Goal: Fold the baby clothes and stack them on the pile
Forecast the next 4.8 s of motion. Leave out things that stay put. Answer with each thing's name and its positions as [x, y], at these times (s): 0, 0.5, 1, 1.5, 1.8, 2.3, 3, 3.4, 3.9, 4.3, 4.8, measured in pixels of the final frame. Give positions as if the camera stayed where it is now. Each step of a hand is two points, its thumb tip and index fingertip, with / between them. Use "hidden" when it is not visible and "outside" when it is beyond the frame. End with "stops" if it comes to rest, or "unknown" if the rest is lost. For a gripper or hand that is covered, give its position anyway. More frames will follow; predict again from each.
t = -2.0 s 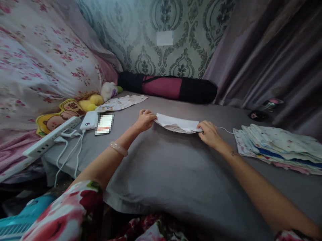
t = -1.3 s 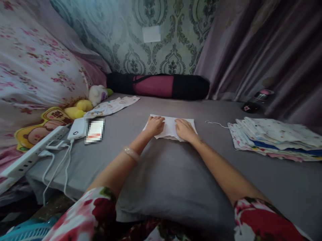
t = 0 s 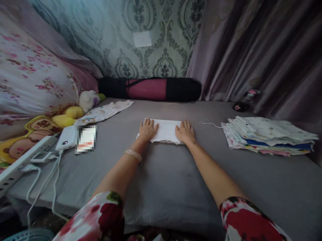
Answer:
left hand: [158, 125]/[154, 122] [150, 125]/[147, 121] [155, 126]/[152, 122] [157, 127]/[155, 123] [166, 134]/[164, 127] [162, 131]/[161, 127] [144, 126]/[147, 123] [142, 126]/[145, 123] [140, 126]/[144, 123] [136, 124]/[140, 121] [137, 124]/[140, 121]
right hand: [177, 126]/[182, 122] [180, 126]/[184, 123] [177, 127]/[181, 123] [176, 126]/[178, 121] [171, 129]/[173, 124] [170, 128]/[171, 124] [159, 126]/[162, 121] [149, 125]/[152, 120] [147, 127]/[151, 121] [142, 124]/[145, 120] [142, 124]/[144, 120]

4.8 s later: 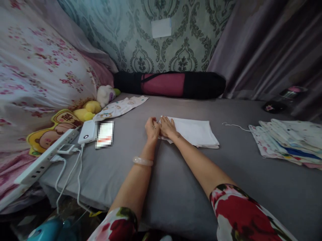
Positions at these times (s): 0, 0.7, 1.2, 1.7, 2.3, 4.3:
white baby garment: [187, 132] [187, 132] [187, 132] [187, 132] [187, 132] [225, 130]
left hand: [153, 122]/[156, 118] [166, 127]/[168, 124] [169, 126]/[170, 124] [176, 131]/[175, 125] [175, 131]/[175, 125] [200, 109]/[195, 111]
right hand: [159, 122]/[160, 118] [172, 126]/[173, 120] [178, 127]/[178, 121] [182, 128]/[183, 122] [193, 128]/[195, 122] [229, 129]/[227, 128]

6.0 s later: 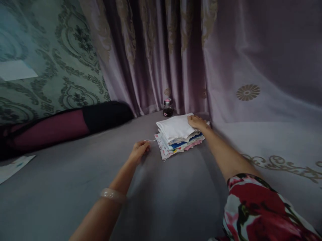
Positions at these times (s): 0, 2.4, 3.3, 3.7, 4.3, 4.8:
lion-print long-sleeve baby shirt: [11, 170] [11, 170] outside outside [34, 169] [58, 170]
right hand: [189, 116]/[189, 117] outside outside outside [16, 189]/[23, 188] [33, 205]/[38, 206]

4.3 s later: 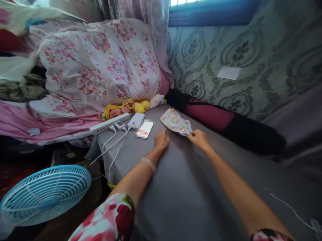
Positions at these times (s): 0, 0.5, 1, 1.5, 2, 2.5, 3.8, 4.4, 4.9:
lion-print long-sleeve baby shirt: [176, 123] [186, 135] [198, 149] [219, 166] [241, 182] [277, 184] [281, 171] [215, 187] [201, 187]
left hand: [166, 136]/[167, 130] [178, 145]/[178, 136] [185, 153]/[190, 146] [209, 169]/[210, 165] [220, 172]/[220, 174] [239, 136]/[234, 138] [258, 114]/[247, 114] [202, 133]/[201, 135] [196, 145]/[194, 145]
right hand: [191, 136]/[188, 136] [201, 155]/[196, 156] [218, 178]/[211, 175] [260, 194]/[254, 193] [301, 192]/[284, 191] outside outside [255, 168]/[252, 167] [229, 167]/[227, 164]

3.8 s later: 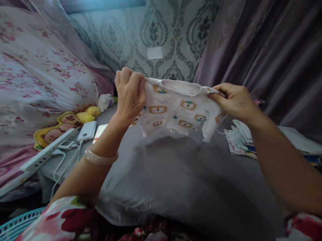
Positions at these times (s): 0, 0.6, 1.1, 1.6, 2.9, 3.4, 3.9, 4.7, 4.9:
lion-print long-sleeve baby shirt: [175, 110] [170, 144] [169, 150] [170, 145] [170, 137] stops
left hand: [146, 80]/[145, 83] [148, 111]/[148, 113] [154, 123]/[153, 124] [157, 118]/[156, 120] [150, 121]/[147, 120] [147, 121]/[145, 119] [141, 116]/[140, 117] [146, 115]/[146, 115] [155, 117]/[156, 117]
right hand: [207, 93]/[208, 94] [185, 117]/[186, 117] [180, 126]/[179, 125] [177, 121]/[178, 122] [200, 139]/[200, 139] [212, 130]/[211, 129] [215, 128]/[215, 128] [195, 120]/[193, 120] [180, 119]/[179, 119]

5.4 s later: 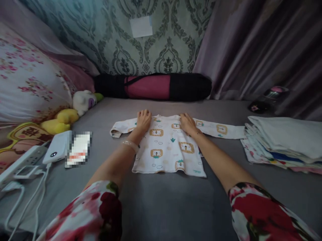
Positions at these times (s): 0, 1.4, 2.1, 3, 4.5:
left hand: [150, 118]/[151, 117] [141, 155]/[141, 150] [141, 137]/[144, 132] [161, 156]/[160, 144] [161, 157]/[159, 146]
right hand: [181, 120]/[179, 116] [199, 165]/[209, 172] [176, 146]/[179, 135] [169, 162]/[168, 147] [232, 140]/[231, 135]

